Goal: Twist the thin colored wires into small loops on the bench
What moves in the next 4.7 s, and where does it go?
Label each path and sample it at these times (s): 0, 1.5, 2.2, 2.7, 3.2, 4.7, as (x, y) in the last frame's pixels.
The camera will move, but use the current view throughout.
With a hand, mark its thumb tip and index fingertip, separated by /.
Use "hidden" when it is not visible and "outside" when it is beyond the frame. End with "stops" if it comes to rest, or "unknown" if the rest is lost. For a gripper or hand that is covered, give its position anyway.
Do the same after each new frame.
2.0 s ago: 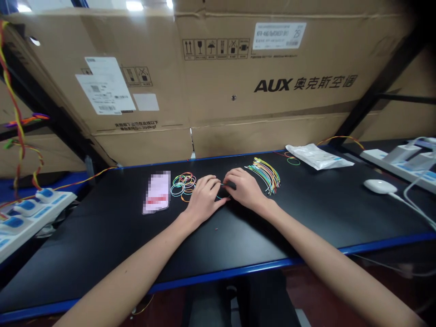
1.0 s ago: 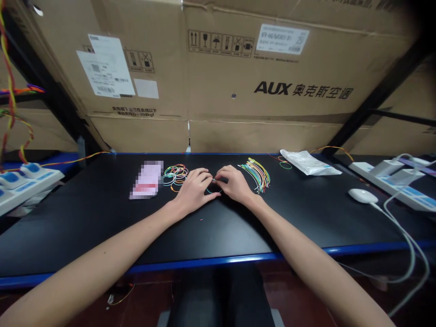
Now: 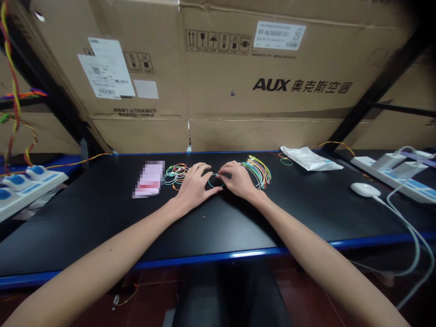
right hand: (217, 175)/(216, 177) (219, 175)/(216, 173) (219, 174)/(217, 180) (219, 174)/(218, 181) (218, 174)/(217, 178) (222, 174)/(222, 186)

